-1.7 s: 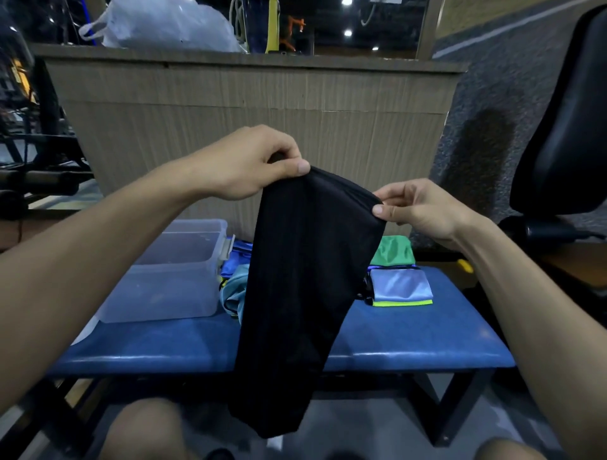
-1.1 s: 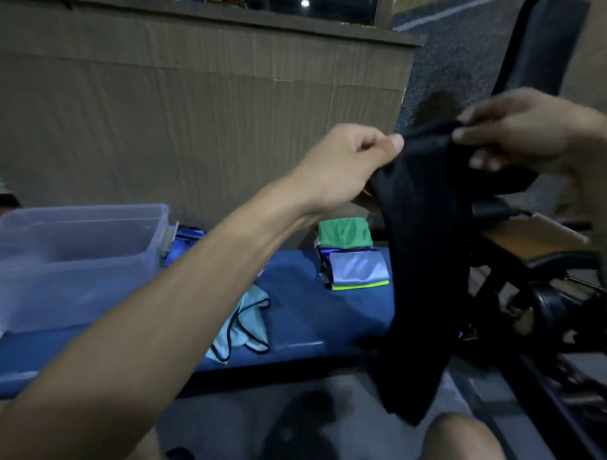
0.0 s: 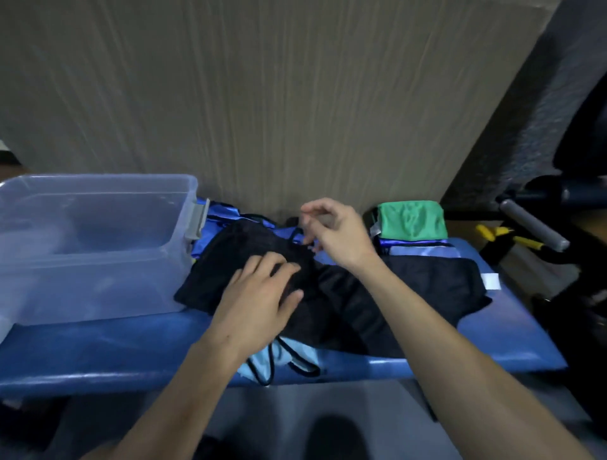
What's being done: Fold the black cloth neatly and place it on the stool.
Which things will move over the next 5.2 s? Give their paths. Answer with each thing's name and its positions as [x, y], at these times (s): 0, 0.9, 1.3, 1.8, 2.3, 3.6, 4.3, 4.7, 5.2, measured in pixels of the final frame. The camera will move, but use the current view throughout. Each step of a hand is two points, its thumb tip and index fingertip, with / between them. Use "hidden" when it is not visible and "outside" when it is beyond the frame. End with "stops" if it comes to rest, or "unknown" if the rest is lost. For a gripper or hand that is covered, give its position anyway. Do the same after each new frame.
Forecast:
black cloth: [337, 299] [317, 291] [331, 293] [338, 291] [315, 297] [338, 307] [303, 306] [298, 308] [298, 310]
left hand: [301, 289]/[298, 269] [431, 357]/[427, 341] [433, 369]/[421, 348] [432, 348]/[424, 346] [412, 335]/[414, 308] [320, 253]/[331, 258] [247, 247]/[246, 234] [248, 233]/[257, 235] [247, 236]/[260, 239]
right hand: [309, 221]/[303, 214] [470, 277]/[473, 289] [480, 277]/[495, 275] [505, 289]/[512, 290] [501, 307]/[517, 306] [360, 221]/[370, 217] [296, 252]/[296, 245] [258, 242]/[261, 224] [264, 233]/[267, 229]

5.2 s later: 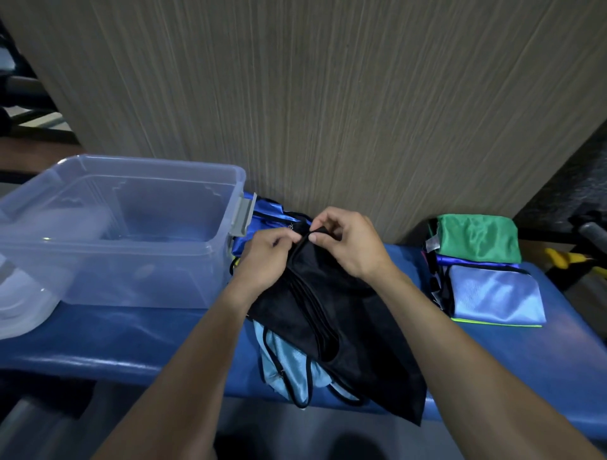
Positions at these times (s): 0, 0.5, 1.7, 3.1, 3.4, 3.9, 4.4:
black cloth: [341, 327] [337, 327] [325, 301] [391, 350] [408, 354] [391, 356] [343, 338]
left hand: [292, 238]/[305, 243] [302, 245]/[288, 256] [387, 358]/[389, 298] [368, 294]/[367, 266] [423, 333]/[414, 296] [386, 302]/[398, 302] [330, 285]/[329, 277]
right hand: [310, 237]/[314, 233] [310, 245]/[320, 248] [406, 317]/[411, 339] [464, 343]/[465, 356] [474, 336]/[466, 351] [427, 300]/[434, 313] [336, 291]/[339, 293]

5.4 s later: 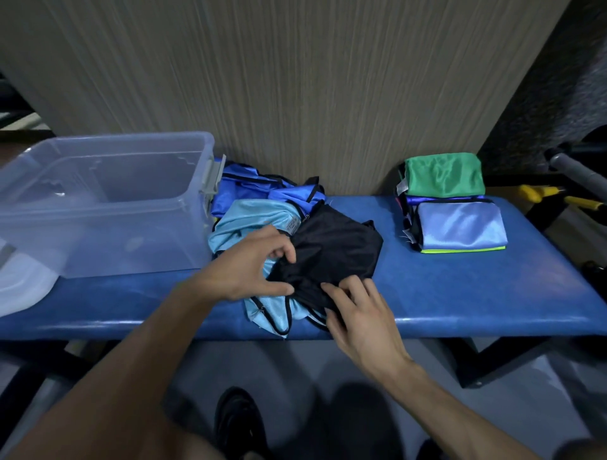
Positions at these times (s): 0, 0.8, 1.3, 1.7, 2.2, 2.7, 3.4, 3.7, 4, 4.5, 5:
black cloth: [327, 256] [325, 258] [330, 247] [346, 241] [392, 222] [342, 259] [352, 250] [352, 252] [353, 251] [350, 249] [346, 249]
left hand: [290, 288]/[293, 264] [295, 300]/[301, 277] [313, 304]/[297, 276] [329, 264]/[310, 266] [355, 170]/[361, 158] [315, 216]/[318, 219] [362, 293]/[371, 279] [358, 282]/[377, 270] [361, 289]/[381, 281] [361, 299]/[362, 295] [359, 302]/[371, 283]
right hand: [331, 307]/[327, 283] [344, 322]/[337, 301] [351, 274]/[352, 274] [387, 222]/[383, 235] [478, 149]/[467, 165] [373, 264]/[389, 221] [371, 300]/[394, 300] [381, 322]/[391, 323] [381, 340]/[380, 308] [378, 276]/[381, 279] [366, 277]/[378, 262]

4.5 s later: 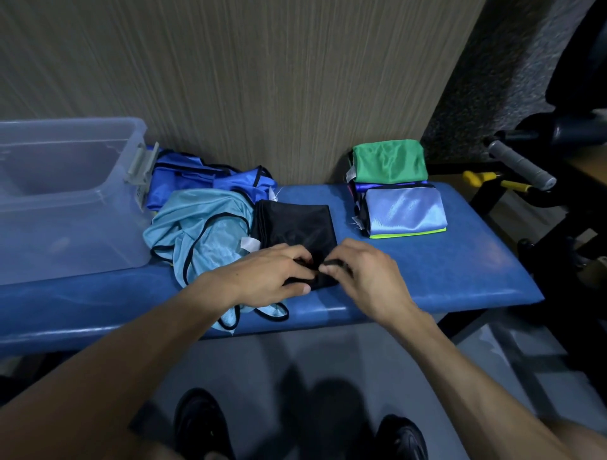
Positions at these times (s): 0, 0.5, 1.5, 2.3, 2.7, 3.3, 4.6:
left hand: [308, 287]/[311, 283] [307, 291]/[319, 271] [264, 287]/[257, 274] [263, 295]/[256, 291] [261, 298]/[240, 298] [248, 302]/[237, 297] [283, 257]/[283, 251]
right hand: [323, 263]/[327, 266] [316, 264]/[327, 249] [296, 286]/[300, 252] [294, 290]/[289, 253] [293, 288]/[287, 253] [293, 288]/[280, 251] [285, 299]/[284, 272]

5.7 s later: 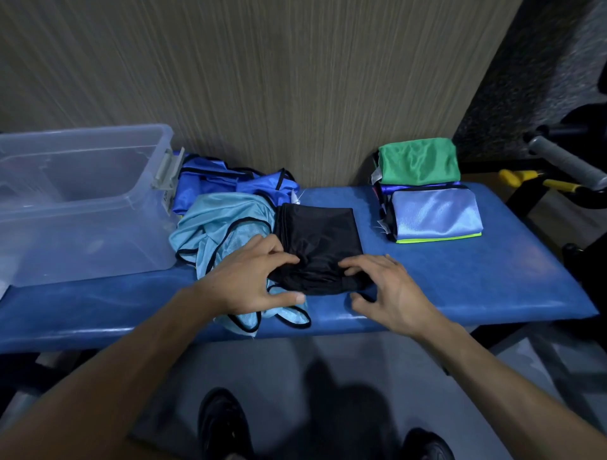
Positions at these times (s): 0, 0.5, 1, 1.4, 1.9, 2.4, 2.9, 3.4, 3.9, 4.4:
black cloth: [319, 248] [319, 246] [344, 283] [345, 273] [345, 271] [351, 274] [351, 274] [347, 274] [382, 248] [427, 139]
left hand: [301, 291]/[300, 257] [291, 281]/[289, 267] [317, 282]/[314, 292] [326, 245]/[296, 263] [308, 238]/[294, 268] [332, 263]/[345, 243] [337, 275]/[334, 238] [333, 250]/[322, 262] [363, 231]/[350, 248] [400, 121]/[395, 126]
right hand: [354, 295]/[341, 267] [360, 271]/[350, 257] [392, 290]/[381, 283] [389, 262]/[388, 260] [391, 255]/[385, 249] [391, 257]/[384, 253] [373, 243]/[372, 248] [371, 240]/[372, 244] [416, 212]/[412, 212] [458, 114]/[467, 117]

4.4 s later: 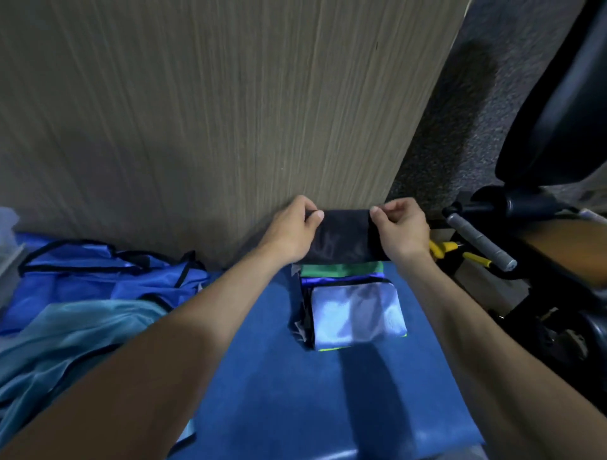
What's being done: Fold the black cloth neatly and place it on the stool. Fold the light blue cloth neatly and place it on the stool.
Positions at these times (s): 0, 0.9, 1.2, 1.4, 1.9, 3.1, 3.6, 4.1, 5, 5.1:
black cloth: [343, 235] [341, 250] [340, 253] [342, 251] [339, 246] [339, 246] [340, 252] stops
light blue cloth with black trim: [71, 356] [71, 356] [71, 356] [71, 356] [71, 356] [71, 356] [71, 356] [114, 399] [187, 336] [201, 332]
left hand: [317, 211]/[313, 215] [332, 244]/[332, 233] [332, 247]/[332, 234] [336, 245]/[334, 231] [323, 246]/[323, 226] [325, 268]/[333, 228] [241, 315]/[242, 277] [103, 354]/[103, 339] [19, 268]/[21, 302] [6, 270]/outside
right hand: [375, 207]/[384, 211] [349, 241]/[347, 231] [348, 244]/[346, 234] [349, 251]/[349, 238] [354, 249]/[355, 230] [351, 272]/[352, 232] [267, 333]/[264, 288] outside/[136, 375] [252, 333]/[244, 325] [280, 318]/[274, 302]

